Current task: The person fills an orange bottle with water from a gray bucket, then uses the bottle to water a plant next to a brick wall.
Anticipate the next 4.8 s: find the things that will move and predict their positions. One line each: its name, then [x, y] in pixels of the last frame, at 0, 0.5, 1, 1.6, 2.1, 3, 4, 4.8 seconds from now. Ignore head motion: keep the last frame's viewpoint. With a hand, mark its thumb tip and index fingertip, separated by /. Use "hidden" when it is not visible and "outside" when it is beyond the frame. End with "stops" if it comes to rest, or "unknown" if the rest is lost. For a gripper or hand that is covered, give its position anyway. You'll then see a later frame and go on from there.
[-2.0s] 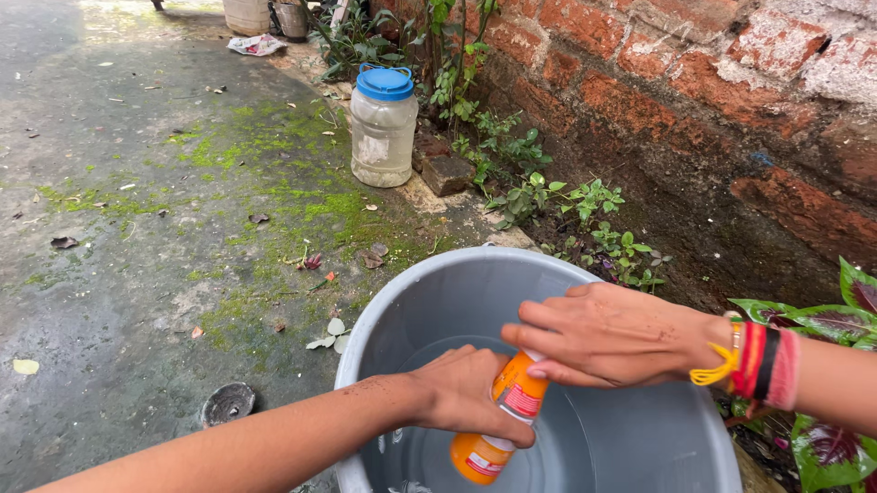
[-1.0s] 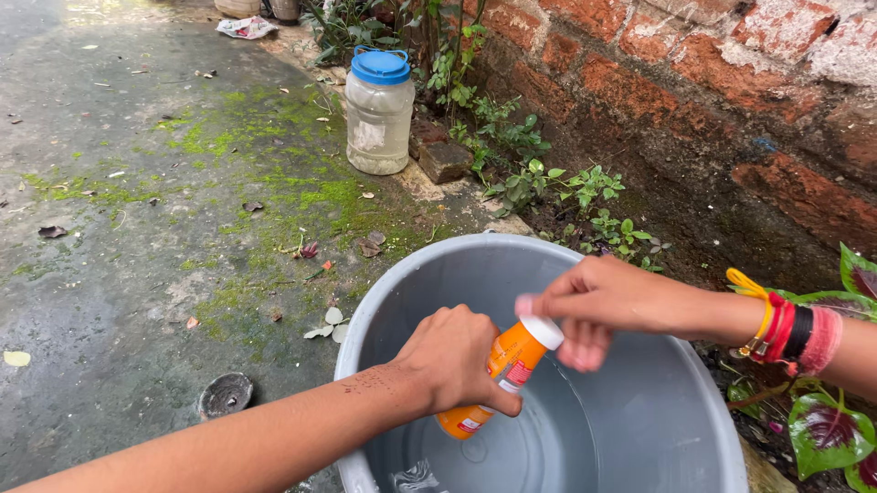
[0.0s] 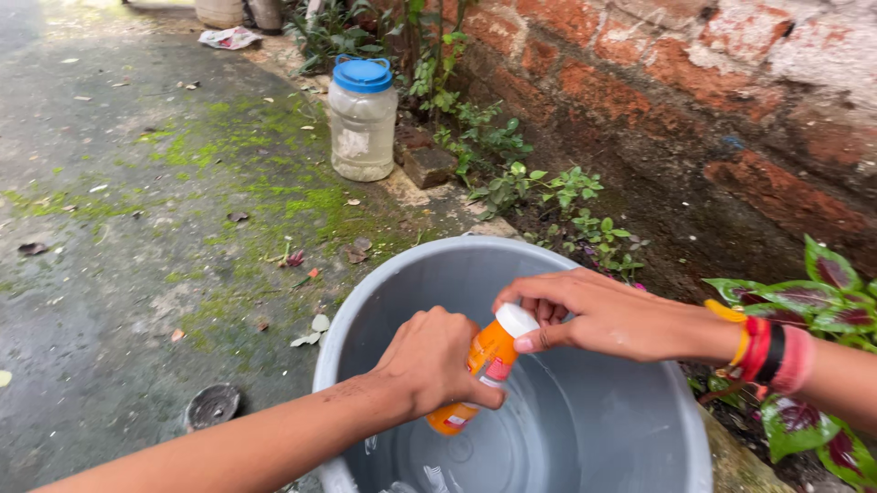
orange plastic bottle with white cap: [482, 367] [800, 287] outside outside outside outside outside outside
left hand: [497, 398]/[466, 364] [876, 265]/[802, 295] outside outside [842, 342]/[832, 306] outside outside outside
right hand: [519, 349]/[503, 315] [793, 376]/[870, 258] outside outside outside outside outside outside

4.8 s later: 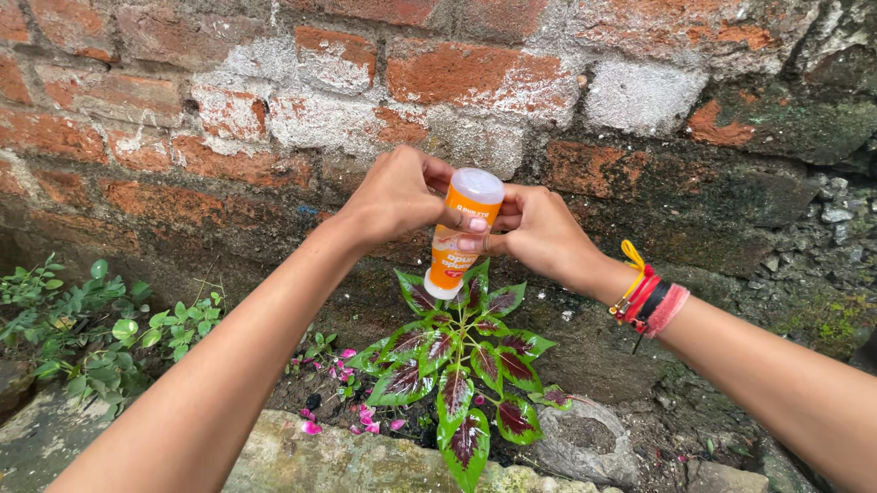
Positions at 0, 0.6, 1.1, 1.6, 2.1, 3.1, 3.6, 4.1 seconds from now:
orange plastic bottle with white cap: [462, 230] [447, 226] [472, 211] [489, 201] [475, 193] [482, 192] [514, 179] [518, 174]
left hand: [472, 228]/[463, 189] [449, 224]/[450, 180] [472, 215]/[472, 166] [503, 202]/[490, 163] [486, 198]/[479, 147] [485, 192]/[481, 146] [523, 197]/[513, 137] [531, 196]/[517, 129]
right hand: [462, 244]/[457, 208] [442, 242]/[448, 205] [468, 228]/[470, 188] [491, 219]/[491, 181] [476, 207]/[477, 169] [483, 208]/[484, 166] [518, 200]/[519, 155] [521, 189]/[523, 146]

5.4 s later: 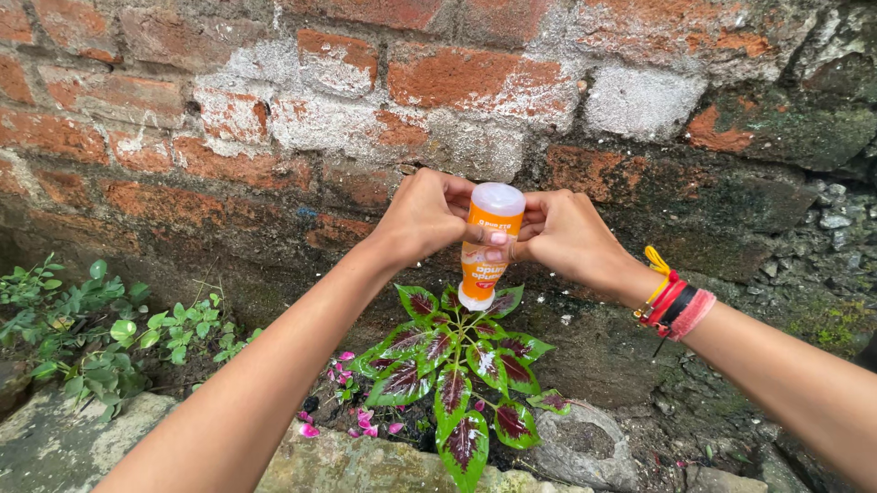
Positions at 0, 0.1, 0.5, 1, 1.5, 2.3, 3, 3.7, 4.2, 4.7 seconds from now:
orange plastic bottle with white cap: [488, 244] [490, 247] [497, 264] [520, 284] [533, 260] [528, 236] [491, 232] [481, 222] [489, 224] [490, 241]
left hand: [493, 241]/[487, 201] [494, 245]/[487, 206] [505, 260]/[495, 225] [520, 285]/[515, 245] [534, 268]/[530, 223] [533, 248]/[529, 198] [506, 227]/[486, 192] [495, 224]/[485, 181] [500, 229]/[487, 187] [500, 237]/[485, 201]
right hand: [497, 254]/[490, 220] [502, 257]/[499, 225] [505, 272]/[499, 240] [526, 291]/[526, 261] [537, 269]/[544, 240] [528, 249]/[537, 213] [494, 243]/[482, 201] [481, 229]/[477, 193] [497, 240]/[484, 197] [493, 249]/[487, 213]

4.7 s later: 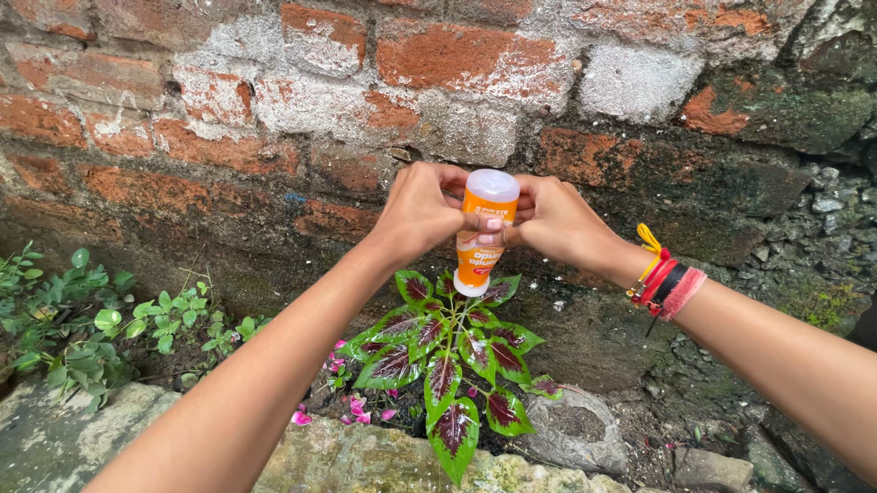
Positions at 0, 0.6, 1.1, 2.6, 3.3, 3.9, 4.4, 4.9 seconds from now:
orange plastic bottle with white cap: [484, 230] [466, 213] [460, 218] [468, 179] [484, 171] [482, 182] [475, 195] [475, 194]
left hand: [495, 226]/[479, 189] [477, 215]/[471, 170] [469, 215]/[460, 173] [482, 182]/[471, 132] [497, 173]/[483, 127] [495, 176]/[478, 139] [488, 189]/[470, 153] [487, 193]/[470, 152]
right hand: [487, 239]/[481, 202] [477, 229]/[472, 187] [466, 229]/[462, 194] [467, 189]/[466, 145] [489, 181]/[485, 143] [485, 184]/[483, 154] [484, 199]/[483, 166] [483, 198]/[477, 164]

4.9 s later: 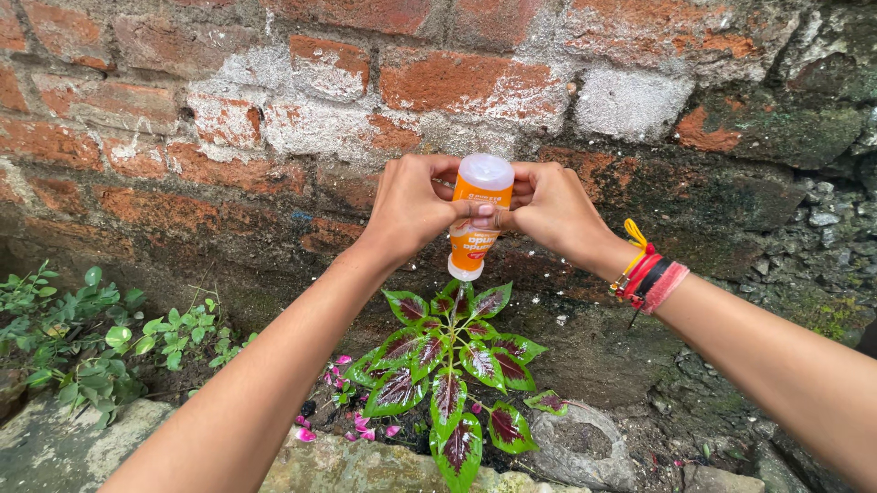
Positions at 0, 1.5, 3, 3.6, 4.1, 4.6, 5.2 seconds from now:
orange plastic bottle with white cap: [477, 215] [506, 231] [473, 187] [481, 175] [507, 167] [508, 178] [535, 210]
left hand: [488, 214]/[472, 174] [517, 226]/[496, 187] [488, 196]/[476, 139] [496, 188]/[481, 125] [517, 173]/[497, 117] [516, 182]/[502, 129] [539, 213]/[525, 166]
right hand: [485, 219]/[478, 185] [526, 232]/[513, 205] [484, 206]/[477, 163] [488, 198]/[478, 149] [506, 181]/[506, 135] [507, 192]/[509, 145] [547, 222]/[545, 185]

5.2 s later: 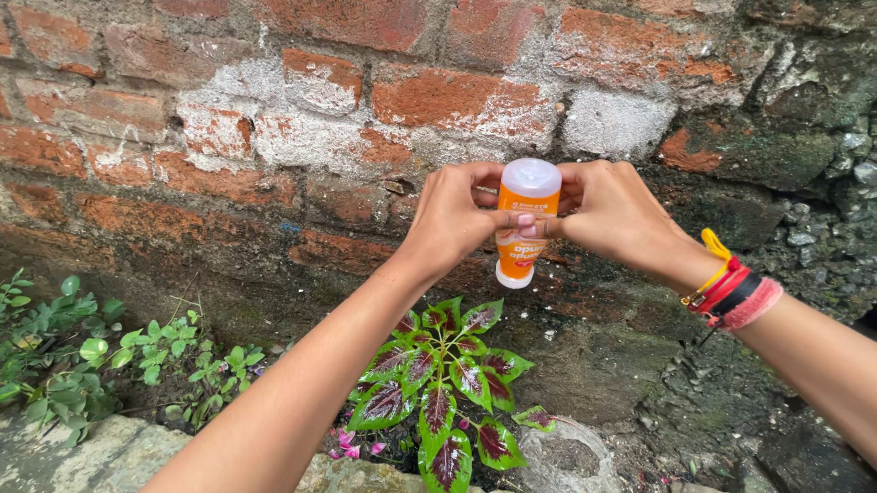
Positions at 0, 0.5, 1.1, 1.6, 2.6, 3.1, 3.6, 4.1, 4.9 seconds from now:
orange plastic bottle with white cap: [525, 220] [543, 216] [395, 214] outside outside outside outside outside outside
left hand: [529, 224]/[516, 178] [545, 224]/[531, 175] [387, 245]/[368, 191] outside outside outside outside outside outside
right hand: [537, 232]/[535, 196] [550, 229]/[550, 188] [436, 207]/[412, 200] outside outside outside outside outside outside

